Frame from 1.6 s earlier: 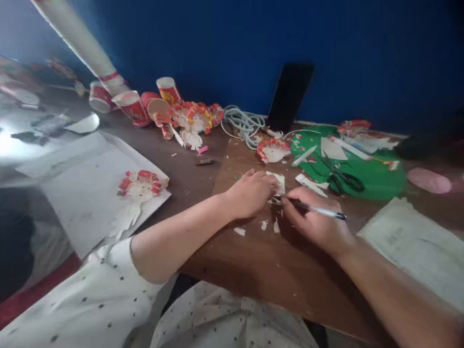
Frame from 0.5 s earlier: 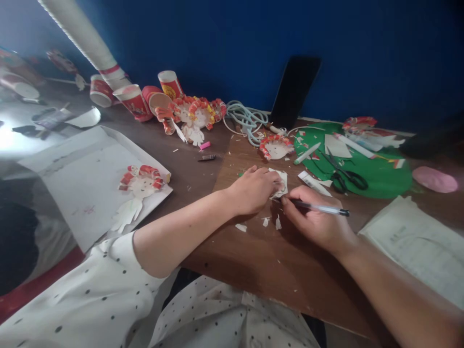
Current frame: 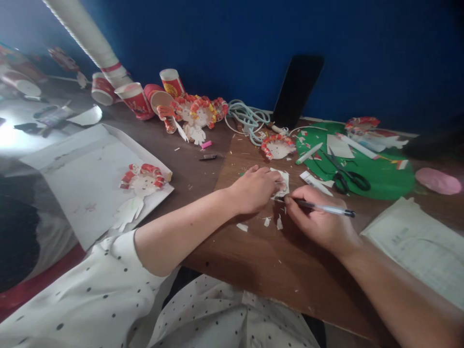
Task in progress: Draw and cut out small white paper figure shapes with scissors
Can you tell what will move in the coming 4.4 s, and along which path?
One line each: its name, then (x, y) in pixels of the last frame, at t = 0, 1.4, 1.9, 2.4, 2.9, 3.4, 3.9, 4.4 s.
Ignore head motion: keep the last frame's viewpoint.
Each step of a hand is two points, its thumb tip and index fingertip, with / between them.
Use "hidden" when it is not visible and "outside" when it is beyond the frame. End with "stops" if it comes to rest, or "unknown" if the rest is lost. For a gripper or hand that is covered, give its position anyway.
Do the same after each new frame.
black and silver pen: (319, 208) (318, 208) (316, 208) (314, 208) (313, 209) (334, 205) (329, 206) (318, 206)
right hand: (287, 199)/(289, 204) (285, 200)/(290, 205) (284, 200)/(287, 206) (282, 200)/(283, 204) (283, 202)/(282, 203) (298, 194)/(301, 195) (296, 197)/(296, 198) (288, 198)/(288, 200)

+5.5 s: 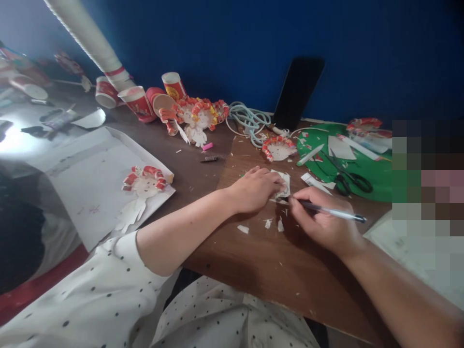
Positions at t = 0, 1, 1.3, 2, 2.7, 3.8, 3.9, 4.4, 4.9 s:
black and silver pen: (323, 210) (322, 210) (318, 209) (316, 207) (317, 206) (310, 213) (311, 211) stops
left hand: (278, 190)/(284, 193) (269, 188)/(297, 173) (268, 190)/(296, 173) (270, 189)/(299, 173) (268, 190)/(300, 173) (269, 191)/(295, 173) (269, 190)/(296, 174) (270, 179)/(272, 182) (273, 197)/(272, 184)
right hand: (292, 201)/(292, 203) (291, 200)/(288, 196) (288, 201)/(285, 200) (286, 201)/(285, 202) (285, 200)/(286, 202) (290, 205)/(278, 191) stops

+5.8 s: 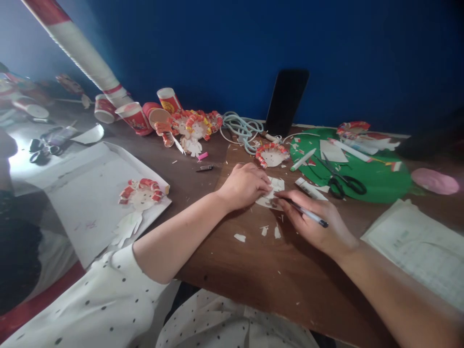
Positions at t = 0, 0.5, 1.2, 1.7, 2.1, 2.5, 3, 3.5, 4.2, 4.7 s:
black and silver pen: (304, 212) (317, 207) (307, 206) (306, 207) (304, 209) (304, 210) (302, 215) (303, 215) (311, 209) (305, 208)
right hand: (283, 204)/(275, 196) (289, 198)/(284, 189) (280, 202)/(278, 201) (280, 202)/(276, 202) (280, 203)/(278, 206) (279, 205)/(276, 205) (277, 208)/(273, 207) (277, 208)/(273, 206) (282, 204)/(280, 204) (280, 203)/(277, 202)

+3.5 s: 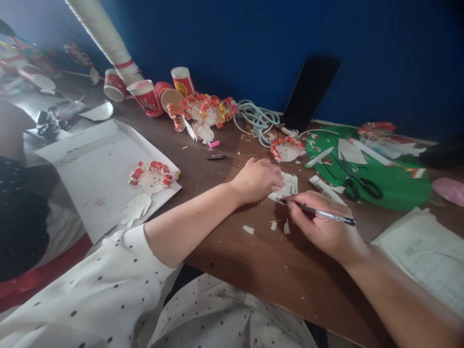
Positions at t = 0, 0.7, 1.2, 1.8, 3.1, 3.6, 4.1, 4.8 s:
black and silver pen: (318, 213) (329, 208) (321, 206) (318, 204) (312, 204) (312, 205) (317, 207) (316, 208)
right hand: (291, 204)/(286, 202) (297, 200)/(293, 200) (294, 199)/(290, 198) (291, 197)/(287, 195) (295, 197)/(288, 185) (294, 197)/(287, 185) (297, 198)/(290, 184) (292, 199)/(284, 195)

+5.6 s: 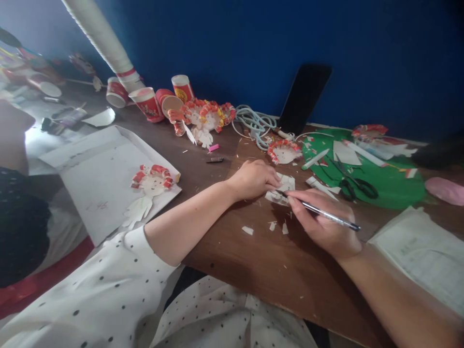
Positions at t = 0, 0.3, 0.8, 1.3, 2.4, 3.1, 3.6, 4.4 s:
black and silver pen: (319, 212) (305, 210) (305, 208) (306, 209) (323, 205) (318, 189) (309, 183) (307, 184)
right hand: (292, 201)/(285, 194) (294, 201)/(283, 185) (292, 197)/(284, 184) (293, 196)/(285, 183) (301, 192)/(294, 171) (291, 185)/(286, 176) (286, 186)/(283, 188) (284, 187)/(280, 188)

